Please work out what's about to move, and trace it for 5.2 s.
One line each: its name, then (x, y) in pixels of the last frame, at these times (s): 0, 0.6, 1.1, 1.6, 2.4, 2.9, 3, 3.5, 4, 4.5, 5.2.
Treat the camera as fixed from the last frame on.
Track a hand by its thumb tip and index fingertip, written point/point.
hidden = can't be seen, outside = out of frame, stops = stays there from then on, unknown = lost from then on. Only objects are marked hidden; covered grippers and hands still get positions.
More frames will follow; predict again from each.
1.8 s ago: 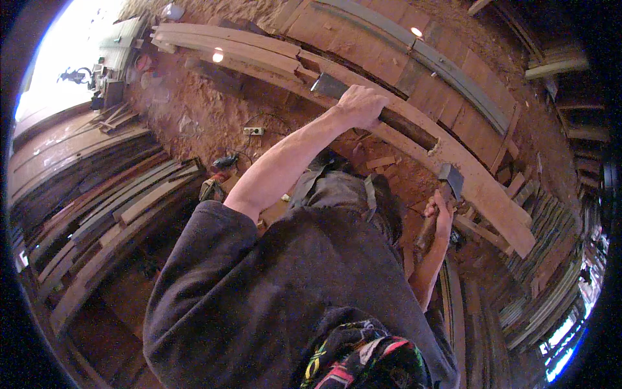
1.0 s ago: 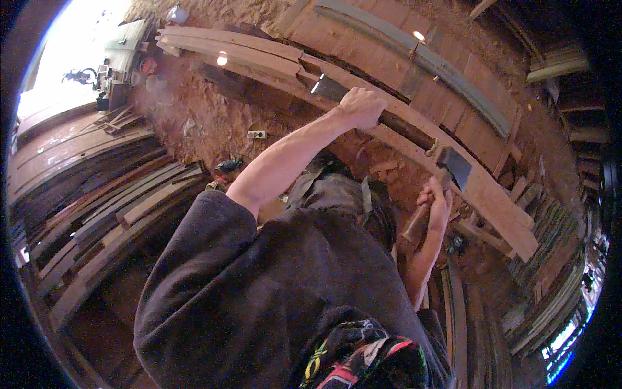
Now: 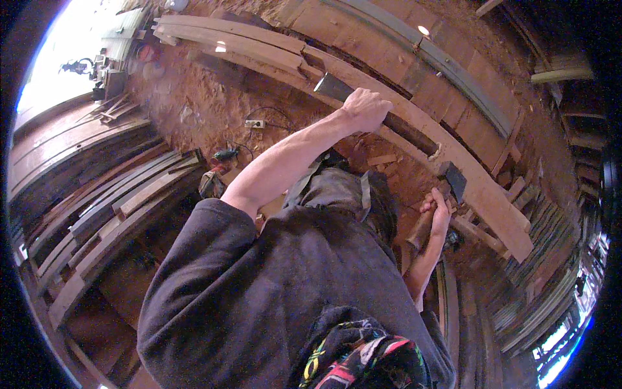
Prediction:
wide chisel with wooden handle: (379, 114) (378, 114) (378, 111) (364, 98) (394, 89) (391, 89) (391, 89) (393, 91) (364, 80) (396, 92) (394, 83)
hatchet with wooden handle: (438, 202) (448, 210) (445, 195) (439, 194) (437, 206) (451, 205) (462, 201) (450, 170) (423, 154) (438, 182) (461, 176)
left hand: (378, 116)/(380, 112) (376, 116)/(376, 110) (375, 116)/(374, 108) (364, 104)/(369, 96) (390, 93)/(394, 84) (388, 90)/(392, 84) (389, 91)/(392, 84) (389, 91)/(391, 87) (365, 80)/(366, 79) (390, 92)/(396, 85) (384, 82)/(390, 75)
right hand: (436, 189)/(433, 197) (449, 192)/(443, 198) (442, 173)/(435, 178) (437, 181)/(434, 190) (437, 190)/(434, 198) (454, 189)/(449, 196) (462, 180)/(456, 185) (454, 154)/(447, 158) (416, 146)/(417, 153) (434, 171)/(432, 178) (453, 156)/(449, 162)

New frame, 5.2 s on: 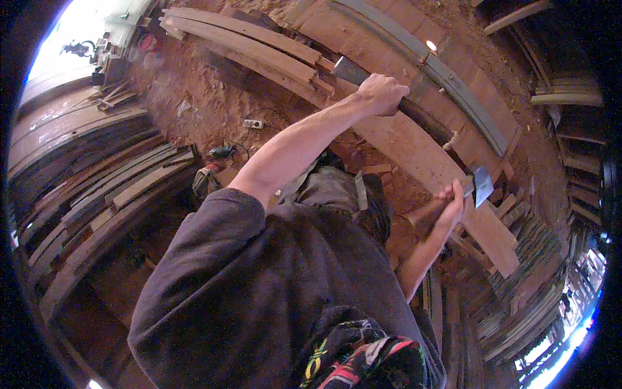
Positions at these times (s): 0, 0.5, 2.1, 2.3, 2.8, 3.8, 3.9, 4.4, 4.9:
wide chisel with wooden handle: (398, 101) (389, 93) (392, 107) (385, 100) (373, 94) (397, 148) (408, 154) (433, 170) (400, 152)
hatchet with wooden handle: (457, 197) (447, 170) (453, 185) (447, 170) (441, 162) (441, 176) stops
left hand: (389, 100)/(396, 93) (383, 91)/(388, 85) (389, 104)/(392, 101) (383, 101)/(386, 93) (373, 91)/(376, 88) (400, 158)/(412, 148) (386, 120)/(393, 102) (249, 22)/(216, 45) (253, 32)/(217, 42)
right hand: (450, 176)/(446, 183) (445, 156)/(440, 164) (449, 171)/(445, 175) (439, 161)/(437, 164) (435, 153)/(432, 158) (399, 190)/(405, 180) (402, 192)/(408, 186) (417, 199)/(422, 197) (402, 194)/(410, 179)

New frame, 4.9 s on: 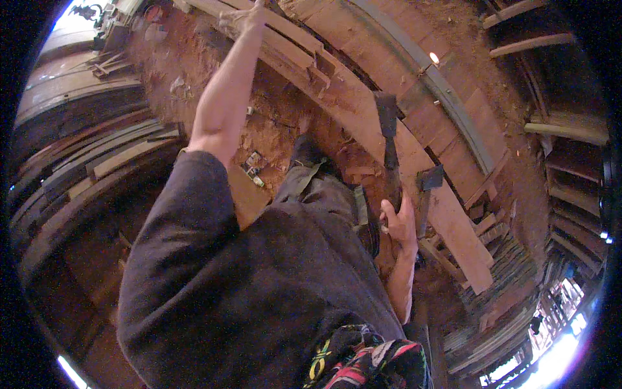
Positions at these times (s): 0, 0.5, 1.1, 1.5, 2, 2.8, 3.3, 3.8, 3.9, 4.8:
wide chisel with wooden handle: (391, 158) (368, 131) (362, 123) (363, 120) (370, 104) (422, 187) (427, 180) (430, 191) (429, 193) (425, 196)
pair of curved notched wooden pieces: (264, 27) (281, 39) (281, 39) (281, 39) (281, 39) (264, 30) (286, 16) (299, 64) (303, 63) (290, 35)
left hand: (267, 14)/(229, 18) (377, 156)/(391, 145) (379, 148)/(382, 142) (376, 141)/(380, 132) (346, 95)/(354, 84) (266, 8)/(224, 25) outside/(239, 13) (321, 66)/(272, 60) (325, 69)/(280, 55) (293, 47)/(313, 31)
right hand: (386, 199)/(396, 186) (381, 165)/(391, 153) (381, 157)/(391, 146) (379, 148)/(388, 135) (391, 126)/(393, 115) (425, 197)/(410, 189) (430, 194)/(415, 188) (432, 202)/(418, 197) (432, 200)/(417, 196) (433, 200)/(421, 193)

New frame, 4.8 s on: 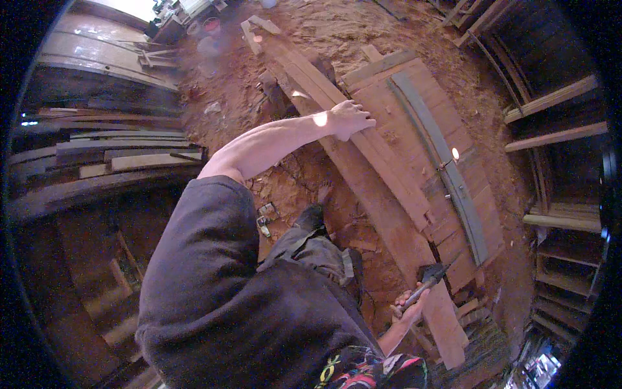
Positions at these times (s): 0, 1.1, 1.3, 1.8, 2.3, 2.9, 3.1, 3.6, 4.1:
wide chisel with wooden handle: (424, 286) (419, 217) (410, 193) (409, 205) (409, 233) (400, 253) (401, 243) (401, 234) (401, 232)
hatchet with wooden handle: (428, 278) (428, 278) (428, 278) (428, 278) (428, 278) (428, 286) (422, 283) (411, 306) (427, 327)
pair of curved notched wooden pieces: (348, 122) (313, 93) (318, 91) (315, 88) (318, 96) stops
left hand: (347, 134)/(368, 123) (298, 89)/(318, 72) (320, 119)/(344, 104) (341, 128)/(361, 125) (339, 142)/(370, 126) (400, 255)/(404, 252) (402, 243)/(407, 240) (403, 233)/(410, 229) (403, 232)/(411, 228)
right hand: (429, 291)/(420, 283) (404, 219)/(402, 223) (387, 200)/(389, 202) (384, 200)/(387, 204) (385, 241)/(389, 243) (425, 284)/(432, 283) (409, 287)/(425, 287) (402, 305)/(401, 303) (426, 316)/(422, 316)

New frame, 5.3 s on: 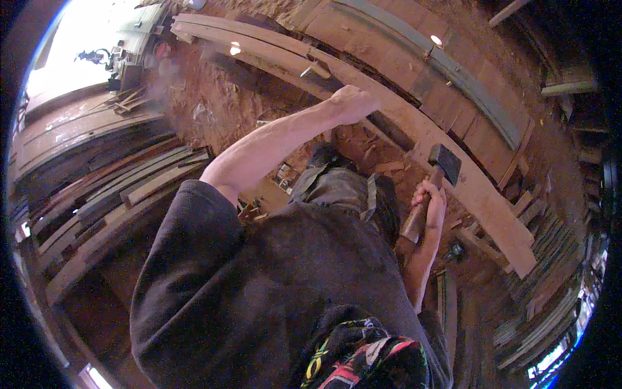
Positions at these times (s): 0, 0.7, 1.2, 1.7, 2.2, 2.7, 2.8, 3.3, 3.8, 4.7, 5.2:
wide chisel with wooden handle: (362, 109) (388, 115) (388, 116) (390, 116) (381, 108) (375, 106) (368, 103) (379, 109) (377, 104) (369, 103) (391, 96)
hatchet with wooden handle: (432, 186) (438, 202) (437, 203) (445, 204) (449, 191) (435, 169) (432, 166) (441, 172) (445, 172) (435, 168) (437, 186)
left hand: (367, 111)/(372, 108) (393, 112)/(398, 109) (392, 114)/(399, 109) (392, 113)/(396, 109) (381, 105)/(389, 99) (377, 104)/(385, 96) (370, 100)/(379, 92) (381, 107)/(392, 97) (377, 102)/(386, 93) (371, 102)/(377, 94) (390, 97)/(400, 89)
right hand: (426, 180)/(425, 186) (434, 195)/(432, 200) (432, 195)/(430, 201) (441, 192)/(438, 202) (445, 181)/(441, 186) (428, 165)/(427, 169) (424, 164)/(424, 168) (434, 172)/(433, 175) (431, 171)/(435, 169) (423, 166)/(426, 166) (428, 184)/(430, 182)

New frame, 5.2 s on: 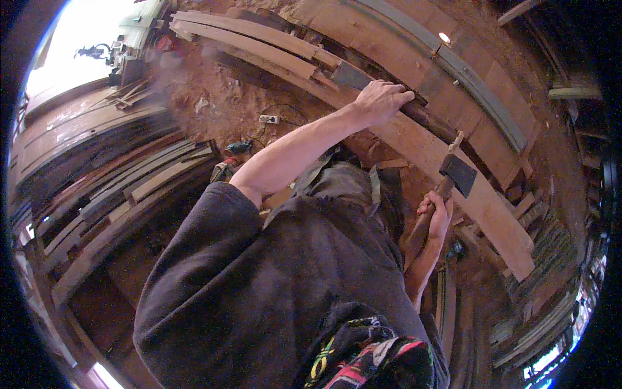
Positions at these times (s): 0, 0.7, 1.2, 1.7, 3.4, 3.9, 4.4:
wide chisel with wooden handle: (400, 104) (403, 101) (394, 98) (397, 91) (407, 95) (403, 92) (402, 89)
hatchet with wooden handle: (441, 196) (467, 200) (447, 169) (451, 170) (436, 195) (467, 193) (473, 177)
left hand: (399, 105)/(410, 97) (401, 101)/(409, 94) (397, 101)/(404, 95) (397, 93)/(405, 87) (407, 93)/(416, 86) (404, 93)/(410, 87) (405, 94)/(411, 88)
right hand: (432, 193)/(435, 192) (456, 185)/(452, 188) (443, 163)/(440, 168) (444, 160)/(439, 167) (428, 189)/(428, 190) (460, 184)/(454, 189) (467, 163)/(463, 168)

